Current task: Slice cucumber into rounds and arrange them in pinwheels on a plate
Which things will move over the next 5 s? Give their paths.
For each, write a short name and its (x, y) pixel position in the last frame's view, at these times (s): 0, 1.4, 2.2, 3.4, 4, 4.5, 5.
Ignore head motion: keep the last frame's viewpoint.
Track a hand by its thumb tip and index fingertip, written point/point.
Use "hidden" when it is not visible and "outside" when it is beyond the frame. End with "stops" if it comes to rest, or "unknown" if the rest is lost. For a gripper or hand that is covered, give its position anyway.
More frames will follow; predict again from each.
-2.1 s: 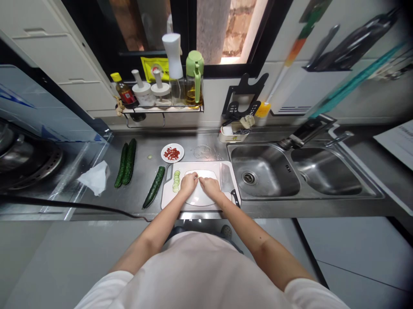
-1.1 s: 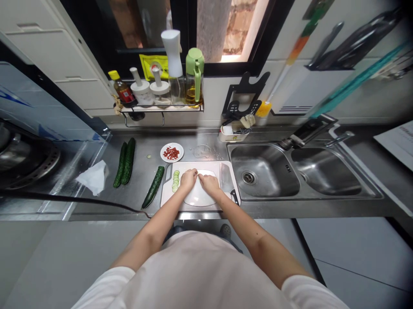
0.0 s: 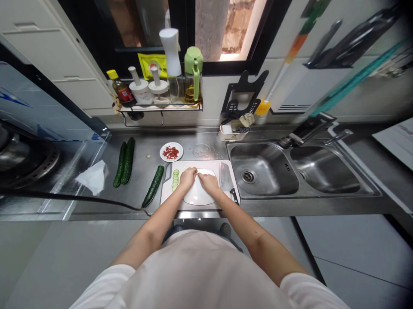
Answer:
thin cucumber slice: hidden hidden hidden (174, 187) (184, 179) (191, 179) (193, 179)
left hand: (196, 173)/(197, 173) (195, 173)/(197, 172) (189, 176)/(189, 174) (174, 190)/(172, 188) (184, 180)/(180, 179) (192, 180)/(187, 177) (192, 177)/(192, 175)
right hand: (200, 177)/(199, 176) (200, 177)/(200, 175) (205, 178)/(204, 174) (208, 193)/(205, 192) (206, 181)/(204, 180) (194, 177)/(193, 178) (196, 177)/(195, 179)

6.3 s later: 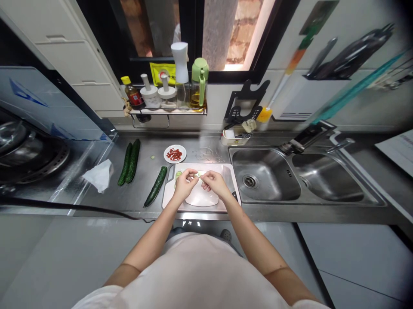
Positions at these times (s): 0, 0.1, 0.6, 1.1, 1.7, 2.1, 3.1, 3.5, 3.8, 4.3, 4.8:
right hand: (200, 176)/(203, 178) (201, 176)/(204, 177) (204, 175)/(203, 176) (204, 174)/(203, 174) (205, 174)/(203, 174) (206, 173)/(206, 173) (206, 175)/(207, 174) (206, 175)/(207, 175) (204, 178)/(206, 177) (204, 178)/(206, 178) (207, 182)/(207, 184)

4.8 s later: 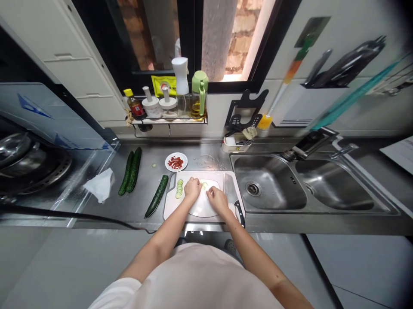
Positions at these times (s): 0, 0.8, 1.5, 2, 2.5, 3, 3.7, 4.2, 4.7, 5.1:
thin cucumber slice: (179, 195) (178, 195) (178, 195) (178, 193) (189, 191) (196, 194) (198, 193) (200, 194) (204, 196) (212, 198)
left hand: (201, 183)/(199, 185) (182, 190)/(182, 191) (178, 197)/(175, 194) (177, 196)/(177, 194) (188, 191)/(185, 186) (197, 195)/(192, 187) (198, 194)/(196, 191) (200, 194)/(195, 186) (205, 195)/(201, 187) (211, 198)/(210, 191)
right hand: (208, 191)/(209, 192) (212, 197)/(212, 199) (210, 205)/(209, 207) (209, 204)/(208, 207) (205, 194)/(204, 194) (199, 193)/(197, 195) (201, 194)/(198, 195) (202, 194)/(202, 196) (207, 195)/(207, 198) (215, 198)/(215, 202)

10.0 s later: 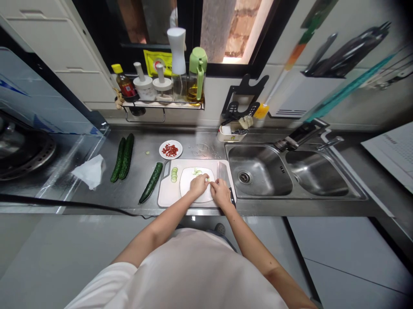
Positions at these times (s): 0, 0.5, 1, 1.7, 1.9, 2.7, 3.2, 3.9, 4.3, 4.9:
thin cucumber slice: (174, 179) (174, 179) (174, 179) (173, 178) (174, 178) (192, 178) (193, 182) (193, 182) (194, 184) (196, 182)
left hand: (208, 181)/(208, 178) (186, 184)/(185, 182) (172, 182)/(170, 179) (173, 180)/(172, 179) (175, 179)/(173, 179) (193, 178)/(190, 176) (191, 176)/(194, 179) (193, 180)/(195, 178) (195, 183)/(194, 175) (197, 181)/(195, 174)
right hand: (212, 186)/(210, 184) (216, 188)/(213, 186) (213, 188)/(210, 185) (210, 192)/(207, 190) (210, 192)/(207, 189) (195, 178)/(195, 179) (196, 179)/(196, 180) (196, 181)/(196, 183) (196, 182)/(197, 184) (198, 180)/(200, 183)

